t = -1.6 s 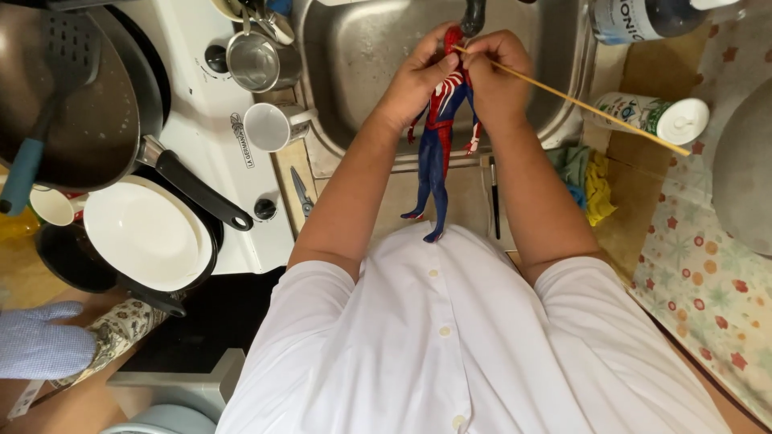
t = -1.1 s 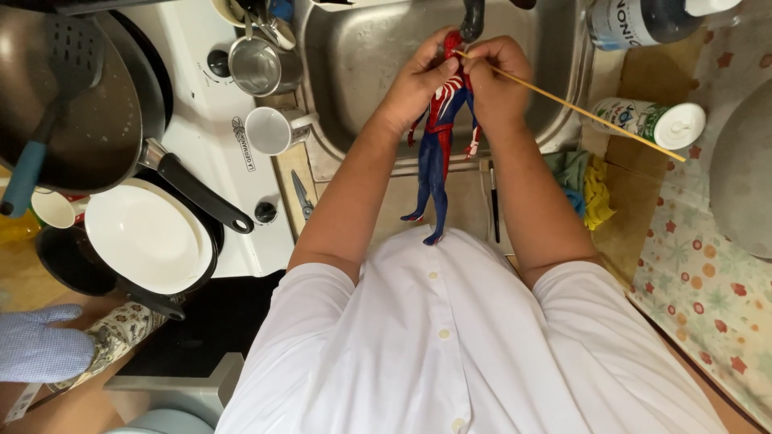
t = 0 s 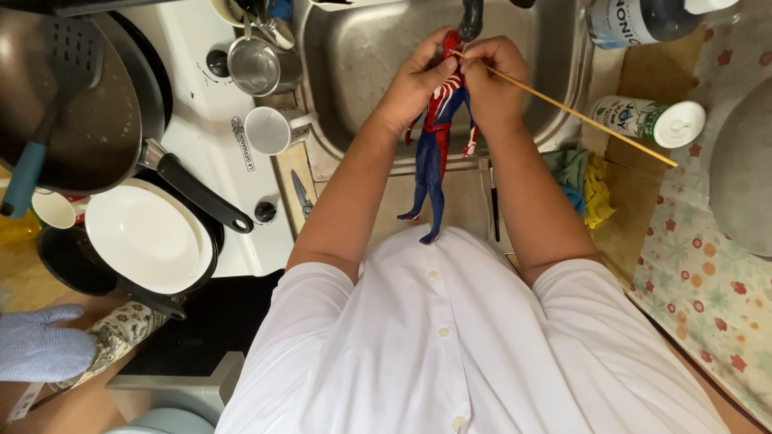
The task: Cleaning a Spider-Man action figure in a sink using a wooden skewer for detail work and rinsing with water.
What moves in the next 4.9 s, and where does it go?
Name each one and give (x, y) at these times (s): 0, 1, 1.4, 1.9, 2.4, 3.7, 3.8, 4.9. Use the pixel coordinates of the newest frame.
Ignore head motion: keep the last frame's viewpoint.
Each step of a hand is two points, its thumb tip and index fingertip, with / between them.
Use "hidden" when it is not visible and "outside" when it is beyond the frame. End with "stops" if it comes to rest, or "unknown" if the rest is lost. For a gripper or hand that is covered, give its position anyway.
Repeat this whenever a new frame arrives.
Spider-Man action figure: (438, 124) (436, 124) (437, 124) (438, 123) (438, 125) (443, 115) (448, 111) (435, 115)
long wooden skewer: (564, 107) (562, 109) (565, 108) (564, 111) (568, 109) (557, 134) (553, 139) (511, 147)
left hand: (456, 62)/(458, 29) (452, 61)/(457, 29) (453, 61)/(457, 28) (457, 63)/(459, 30) (458, 61)/(462, 28) (453, 50)/(453, 20) (455, 46)/(454, 20) (448, 27)/(461, 32)
right hand: (472, 58)/(469, 60) (474, 53)/(473, 52) (477, 55)/(472, 52) (474, 56)/(470, 57) (474, 58)/(473, 60) (510, 39)/(491, 34) (489, 61)/(479, 61) (468, 88)/(468, 78)

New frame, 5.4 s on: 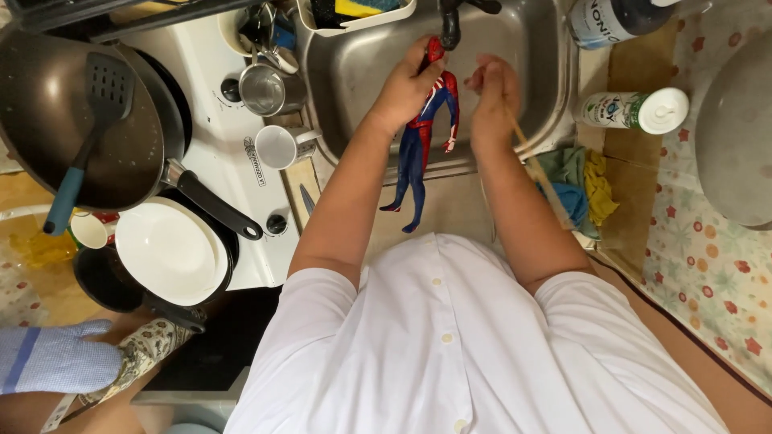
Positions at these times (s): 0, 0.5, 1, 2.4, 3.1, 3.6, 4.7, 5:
long wooden skewer: (534, 163) (526, 118) (529, 121) (525, 127) (529, 128) stops
right hand: (495, 68)/(476, 61) (453, 66)/(451, 61) (453, 71)/(449, 67) (454, 75)/(450, 73) (457, 75)/(453, 72) (454, 74)/(451, 72) (459, 76)/(457, 73) (461, 73)/(459, 70)

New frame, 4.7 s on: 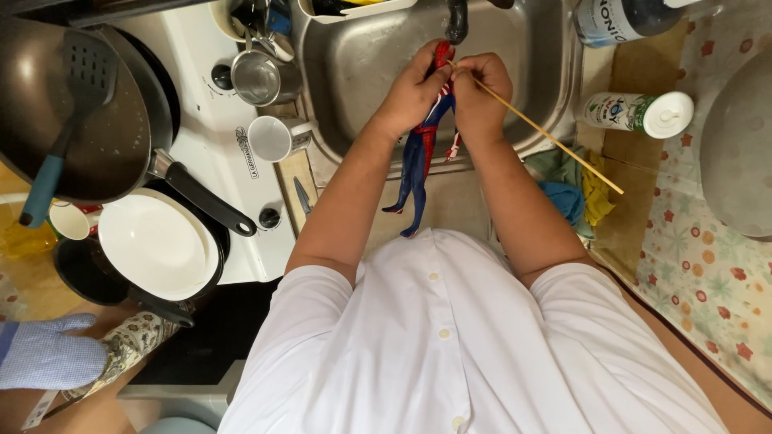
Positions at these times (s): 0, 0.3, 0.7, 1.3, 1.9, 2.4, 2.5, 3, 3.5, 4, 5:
long wooden skewer: (536, 128) (536, 127) (531, 127) (526, 129) (528, 130) (531, 131) (531, 132) (526, 138) (531, 137) (519, 138) (530, 139)
left hand: (447, 67)/(452, 43) (446, 67)/(452, 41) (444, 66)/(451, 43) (442, 67)/(451, 46) (445, 66)/(454, 49) (444, 65)/(450, 40) (445, 65)/(451, 42) (443, 69)/(449, 37) (461, 32)/(465, 53) (440, 50)/(462, 44) (433, 45)/(459, 34)
right hand: (462, 71)/(460, 68) (464, 67)/(463, 65) (459, 72)/(455, 70) (459, 68)/(456, 65) (460, 69)/(456, 67) (459, 72)/(455, 69) (460, 71)/(456, 68) (474, 64)/(468, 62) (485, 61)/(479, 58) (476, 66)/(474, 61) (461, 71)/(454, 68)

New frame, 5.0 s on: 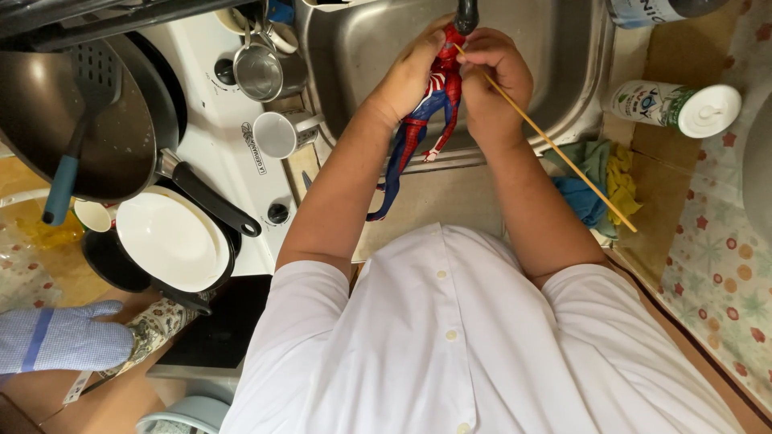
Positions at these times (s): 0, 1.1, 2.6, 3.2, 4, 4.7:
Spider-Man action figure: (419, 118) (421, 120) (424, 121) (425, 120) (428, 122) (441, 106)
long wooden skewer: (545, 137) (546, 131) (557, 130) (560, 129) (565, 123) (549, 149)
left hand: (441, 33)/(470, 20) (444, 35)/(470, 23) (447, 38)/(477, 33) (449, 38)/(479, 33) (456, 46)/(475, 26) (454, 16)/(466, 5)
right hand: (471, 62)/(463, 61) (464, 66)/(454, 65) (476, 63)/(472, 60) (474, 66)/(462, 67) (482, 61)/(477, 62) (479, 71)/(478, 64)

